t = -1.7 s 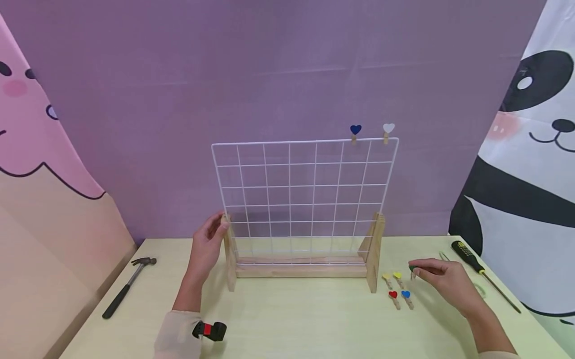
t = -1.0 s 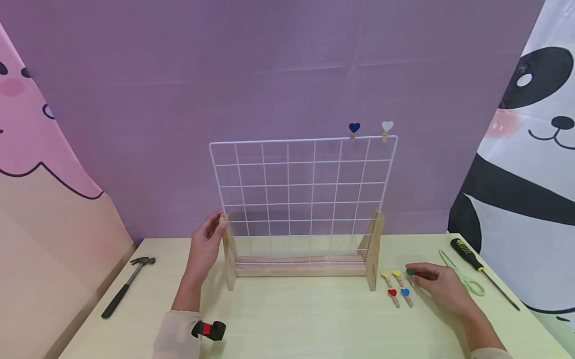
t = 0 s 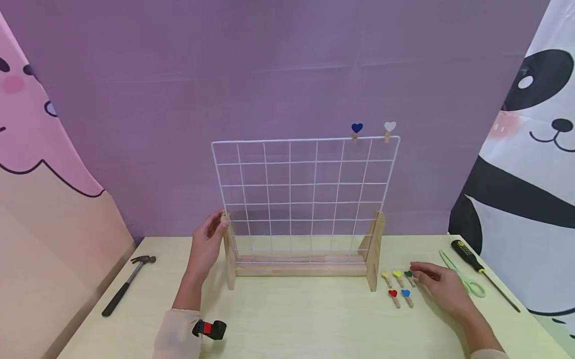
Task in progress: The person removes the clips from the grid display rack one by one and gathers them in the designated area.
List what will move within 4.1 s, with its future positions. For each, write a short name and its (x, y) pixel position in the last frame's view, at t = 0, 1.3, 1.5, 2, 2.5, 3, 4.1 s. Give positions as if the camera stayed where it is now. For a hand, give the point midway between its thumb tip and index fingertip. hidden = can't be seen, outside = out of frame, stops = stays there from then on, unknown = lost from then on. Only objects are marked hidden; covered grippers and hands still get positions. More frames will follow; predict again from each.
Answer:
right hand: (417, 265) (432, 172) (435, 156) (429, 119) (404, 115) (381, 119) (364, 129)

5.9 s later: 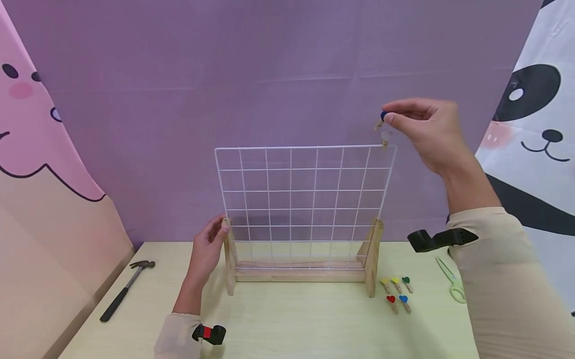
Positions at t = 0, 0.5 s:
dark blue heart clip: (382, 119) (398, 134)
right hand: (391, 119) (407, 133)

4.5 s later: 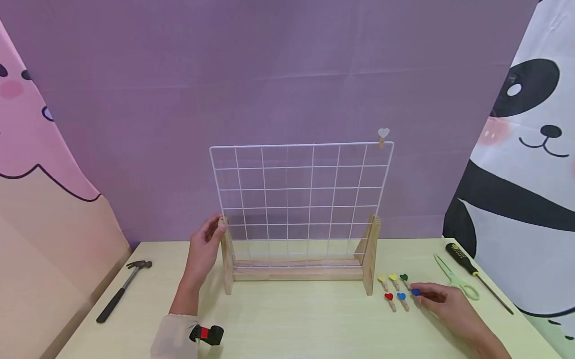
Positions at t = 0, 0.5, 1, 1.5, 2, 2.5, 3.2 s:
right hand: (416, 289) (417, 289) (427, 283) (438, 250) (437, 208) (429, 174) (411, 142)

